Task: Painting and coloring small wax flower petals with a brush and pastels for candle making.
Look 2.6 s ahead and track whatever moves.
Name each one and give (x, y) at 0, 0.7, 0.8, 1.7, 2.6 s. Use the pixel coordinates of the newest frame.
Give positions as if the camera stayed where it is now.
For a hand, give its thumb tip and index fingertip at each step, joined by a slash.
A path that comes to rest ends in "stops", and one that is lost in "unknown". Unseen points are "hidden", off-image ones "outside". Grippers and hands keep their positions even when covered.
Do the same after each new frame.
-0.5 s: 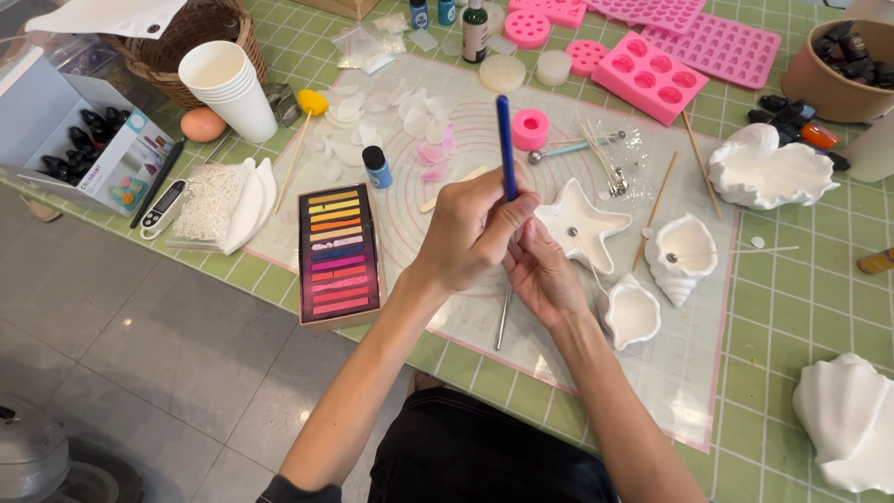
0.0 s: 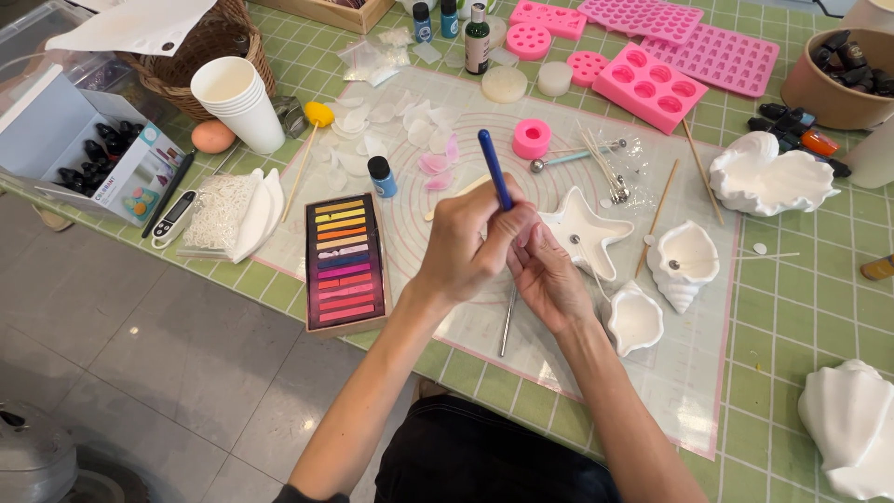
blue-handled paintbrush: (501, 189) (442, 172) (473, 199) (476, 214) (448, 217)
pink wax petal: hidden (534, 212) (536, 213) (490, 251) (497, 242)
left hand: (530, 211)/(521, 216) (461, 196)/(470, 210) (489, 218)/(494, 233) (471, 231)/(465, 223) (471, 214)/(469, 219)
right hand: (540, 231)/(525, 216) (547, 224)/(535, 202) (543, 235)/(540, 200) (515, 242)/(484, 242) (523, 244)/(501, 236)

